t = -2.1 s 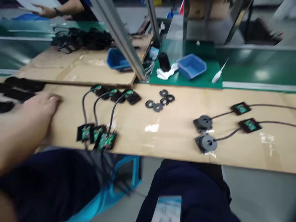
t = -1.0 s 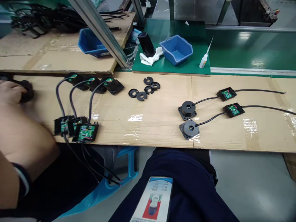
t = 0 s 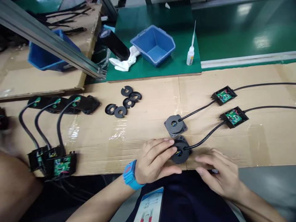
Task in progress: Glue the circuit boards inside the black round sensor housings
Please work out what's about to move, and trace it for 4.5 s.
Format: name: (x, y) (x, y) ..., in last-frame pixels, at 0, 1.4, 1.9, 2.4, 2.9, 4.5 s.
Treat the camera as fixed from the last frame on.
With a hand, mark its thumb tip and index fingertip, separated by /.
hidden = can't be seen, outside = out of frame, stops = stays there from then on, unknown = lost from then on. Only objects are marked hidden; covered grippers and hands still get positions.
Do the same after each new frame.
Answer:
capped black round sensor housing with cable and box: (179, 150) (180, 155) (180, 155) (179, 153) (178, 151) (172, 130)
capped black round sensor housing with cable and box: (175, 125) (177, 118) (184, 132) (184, 136) (175, 114) (180, 112)
left hand: (178, 172)/(174, 149) (175, 125)/(182, 118) (183, 163)/(179, 119) (190, 159)/(179, 119) (178, 127)/(176, 105) (175, 138)/(171, 114)
right hand: (202, 168)/(199, 162) (212, 141)/(208, 130) (187, 140)/(190, 119) (185, 143)/(186, 119) (195, 147)/(192, 138) (232, 135)/(239, 118)

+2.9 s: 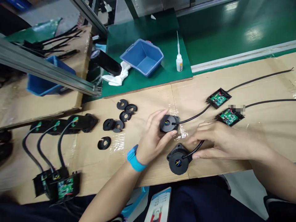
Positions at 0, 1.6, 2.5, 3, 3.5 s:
capped black round sensor housing with cable and box: (179, 160) (171, 137) hidden hidden hidden
capped black round sensor housing with cable and box: (169, 124) (175, 118) hidden hidden hidden
left hand: (174, 136)/(168, 115) (175, 144)/(168, 122) (225, 149)/(225, 119) (168, 181)/(159, 154) (75, 207)/(65, 199)
right hand: (192, 156)/(188, 147) (231, 136)/(236, 118) unknown

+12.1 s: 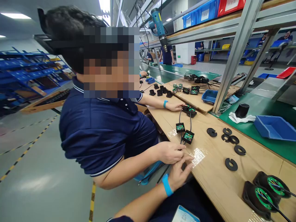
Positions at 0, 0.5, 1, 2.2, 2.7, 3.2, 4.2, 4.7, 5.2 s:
black round sensor housing with green board and cable: (260, 200) (260, 200) (260, 200) outside outside outside outside outside outside
left hand: (196, 169)/(197, 163) (177, 157)/(185, 166) (186, 163)/(185, 160) outside outside outside outside outside outside

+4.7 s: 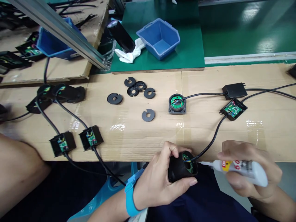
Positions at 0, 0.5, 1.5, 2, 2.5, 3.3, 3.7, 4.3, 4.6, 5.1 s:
black round sensor housing with green board and cable: (183, 166) (189, 161) (188, 157) (180, 142) stops
black round sensor housing with green board and cable: (177, 104) (177, 104) (177, 104) (177, 105) (173, 114) (175, 117) (174, 119) (178, 117) (179, 118) (180, 119)
white glue bottle with long nozzle: (241, 169) (242, 163) (253, 151) (240, 79) (225, 82) (213, 92) (214, 92) (219, 86) (211, 95) (211, 94)
left hand: (194, 181)/(178, 161) (195, 182)/(178, 159) (193, 171)/(178, 154) (184, 115)/(172, 97) (175, 120)/(178, 102) (175, 121)/(181, 104) (177, 123)/(181, 104) (182, 127)/(181, 105) stops
right hand: (229, 172)/(224, 160) (221, 168)/(219, 153) (239, 147)/(228, 140) (242, 65)/(228, 87) (219, 92)/(214, 94) (200, 102)/(204, 100) (199, 102)/(203, 100) (211, 96)/(209, 96) (195, 103)/(199, 98) (196, 101)/(200, 96)

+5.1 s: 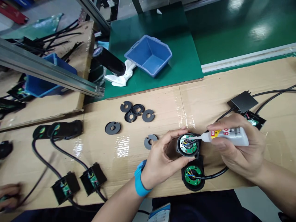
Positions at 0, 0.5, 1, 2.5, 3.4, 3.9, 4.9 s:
white glue bottle with long nozzle: (227, 136) (227, 144) (227, 143) hidden (190, 68) stops
black slotted ring cap: (151, 142) (151, 142) (151, 142) (151, 140) (180, 195) (164, 172) (195, 173)
left hand: (194, 158)/(187, 132) (193, 157)/(188, 132) (193, 159)/(187, 134) (161, 140)/(148, 133) outside/(181, 174) (175, 183)/(167, 156) (205, 195)/(200, 167)
right hand: (206, 140)/(210, 132) (205, 148)/(209, 141) (206, 145)/(210, 140) unknown

